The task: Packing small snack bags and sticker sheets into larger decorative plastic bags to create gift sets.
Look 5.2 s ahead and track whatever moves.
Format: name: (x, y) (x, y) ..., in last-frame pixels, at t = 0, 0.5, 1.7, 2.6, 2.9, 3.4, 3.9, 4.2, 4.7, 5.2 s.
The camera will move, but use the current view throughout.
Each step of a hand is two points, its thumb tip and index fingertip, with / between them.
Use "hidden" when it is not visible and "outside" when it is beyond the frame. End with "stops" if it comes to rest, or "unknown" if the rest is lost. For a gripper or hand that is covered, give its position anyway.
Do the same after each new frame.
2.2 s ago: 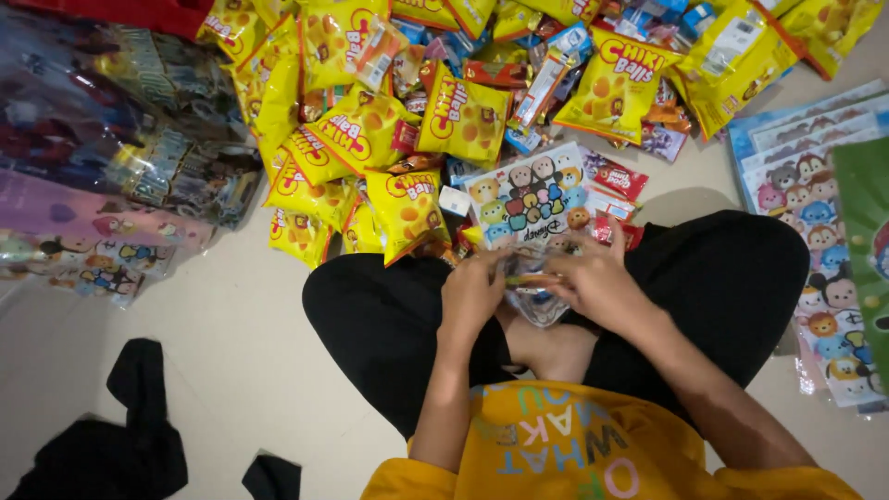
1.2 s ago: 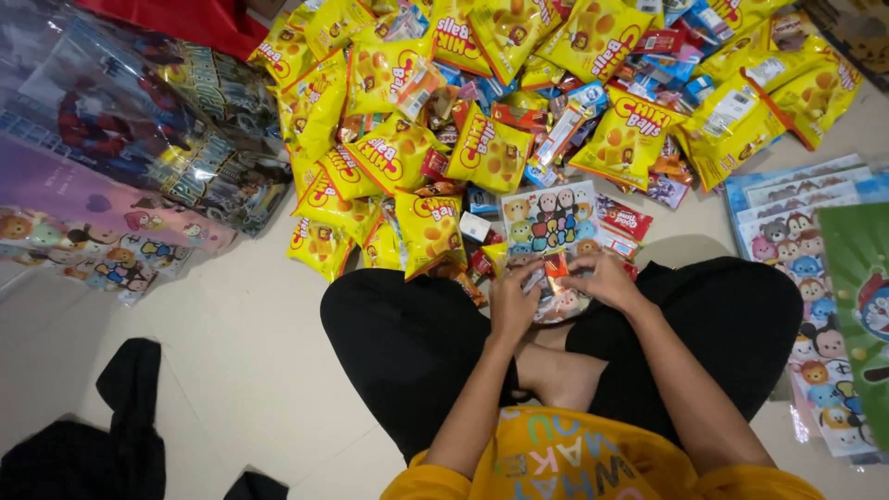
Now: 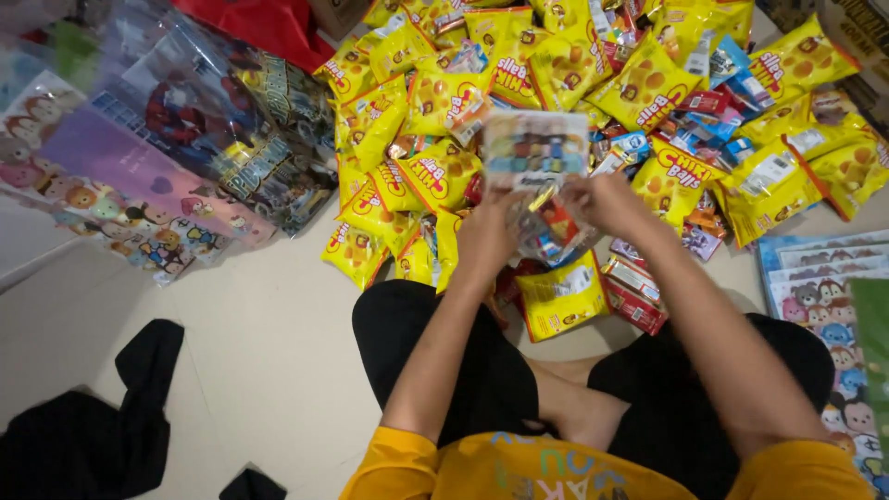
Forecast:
Tsum Tsum printed plastic gift bag: (539, 178) (564, 195) (586, 220) (578, 227) (564, 234) (572, 241) (572, 246) (587, 231) (574, 227) (586, 239)
red and purple wafer packet: (629, 253) (629, 253) (629, 253) (719, 177) (616, 202) (564, 229) (569, 218) hidden hidden hidden
orange wafer packet: (708, 222) (708, 222) (708, 222) (708, 222) (708, 222) (708, 222) (708, 222) (708, 222) (715, 200) (784, 153)
left hand: (521, 227)/(532, 194) (497, 210)/(530, 159) (535, 226)/(563, 149) (540, 243)/(566, 161) (535, 235)/(548, 148) (519, 264)/(546, 184) (524, 263)/(548, 183) (538, 249)/(561, 168) (528, 240)/(539, 165) (540, 242)/(562, 159)
right hand: (581, 214)/(562, 206) (626, 187)/(587, 157) (736, 184)/(732, 180) (700, 193)/(710, 184) (589, 222)/(613, 197) (623, 264)/(616, 254) (810, 217)/(798, 190) (698, 238)/(681, 223) (685, 204)/(718, 199) (729, 175)/(753, 160)

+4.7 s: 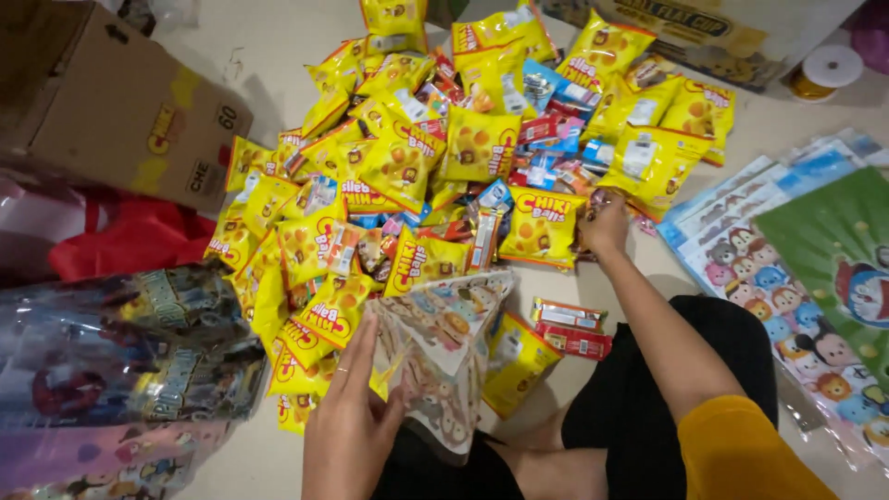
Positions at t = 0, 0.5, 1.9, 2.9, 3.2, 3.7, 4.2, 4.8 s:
Tsum Tsum printed plastic gift bag: (438, 354) (439, 378) (411, 412) (413, 391) (417, 400) (410, 448) (423, 416) (443, 381)
orange wafer packet: (594, 211) (514, 306) hidden hidden hidden hidden hidden hidden
yellow Chiki Balls snack bag: (542, 226) (542, 226) (542, 226) (547, 219) (550, 250) (440, 371) (425, 362) (417, 351)
left hand: (400, 390)/(375, 316) (400, 400)/(377, 319) (389, 451)/(372, 369) (382, 420)/(367, 339) (377, 419)/(364, 342) (361, 421)/(345, 356) (351, 416)/(354, 347) (368, 433)/(366, 348)
right hand: (581, 215)/(606, 196) (534, 259)/(550, 232) (495, 378)/(477, 349) (560, 230)/(573, 221) (538, 285)/(524, 248) (477, 358)/(474, 318) (471, 353)/(444, 323) (487, 317)/(489, 321)

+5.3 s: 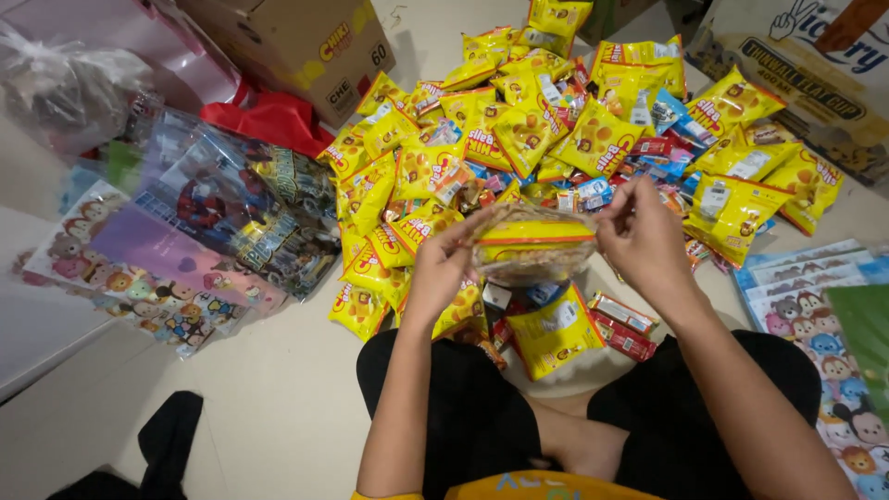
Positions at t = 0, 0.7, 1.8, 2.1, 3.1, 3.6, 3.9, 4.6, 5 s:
Tsum Tsum printed plastic gift bag: (535, 261) (526, 237) (547, 316) (556, 316) (549, 281) (545, 275) (535, 271) (542, 287) (523, 254)
yellow Chiki Balls snack bag: (535, 236) (522, 250) hidden hidden hidden hidden hidden hidden (536, 269)
small dark brown snack stick: hidden hidden hidden hidden hidden hidden hidden (598, 241) (602, 182)
left hand: (463, 253)/(487, 212) (442, 223)/(465, 182) (491, 359)/(514, 304) (500, 368)/(524, 321) (502, 323)/(512, 267) (484, 314)/(496, 264) (476, 302)/(485, 254) (479, 307)/(490, 257) (462, 248)/(473, 197)
right hand: (606, 228)/(618, 209) (600, 167)/(608, 157) (608, 382)/(581, 334) (604, 416)/(579, 340) (660, 269)/(654, 253) (586, 247)/(584, 248) (571, 255)/(573, 248) (601, 226)/(597, 226) (616, 186)/(607, 181)

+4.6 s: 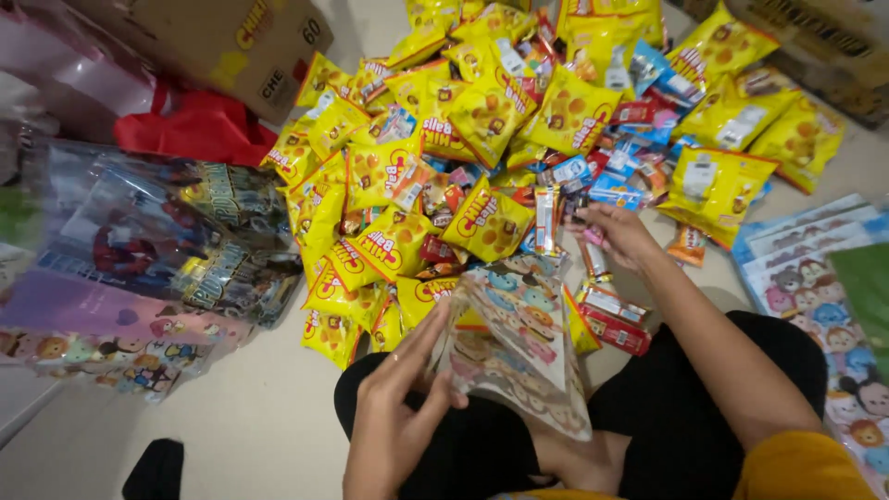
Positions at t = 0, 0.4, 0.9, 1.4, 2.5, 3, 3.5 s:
Tsum Tsum printed plastic gift bag: (517, 340) (490, 297) (486, 274) (483, 272) (480, 285) (485, 293) (445, 287)
yellow Chiki Balls snack bag: hidden (508, 314) (486, 274) (484, 281) (476, 291) (485, 304) hidden
small dark brown snack stick: (581, 229) (577, 188) (453, 204) hidden hidden hidden hidden
small pink candy: hidden (618, 235) (568, 206) (497, 163) hidden hidden hidden
left hand: (445, 372)/(449, 311) (416, 299)/(421, 236) (416, 248)/(423, 179) (408, 241)/(416, 173) (443, 314)/(437, 268) (447, 322)/(441, 277) (363, 238)/(368, 229)
right hand: (583, 213)/(578, 212) (594, 191)/(583, 185) (466, 215)/(463, 200) (521, 167)/(490, 116) (517, 196)/(507, 186) (509, 160)/(514, 144) (643, 275)/(656, 264)

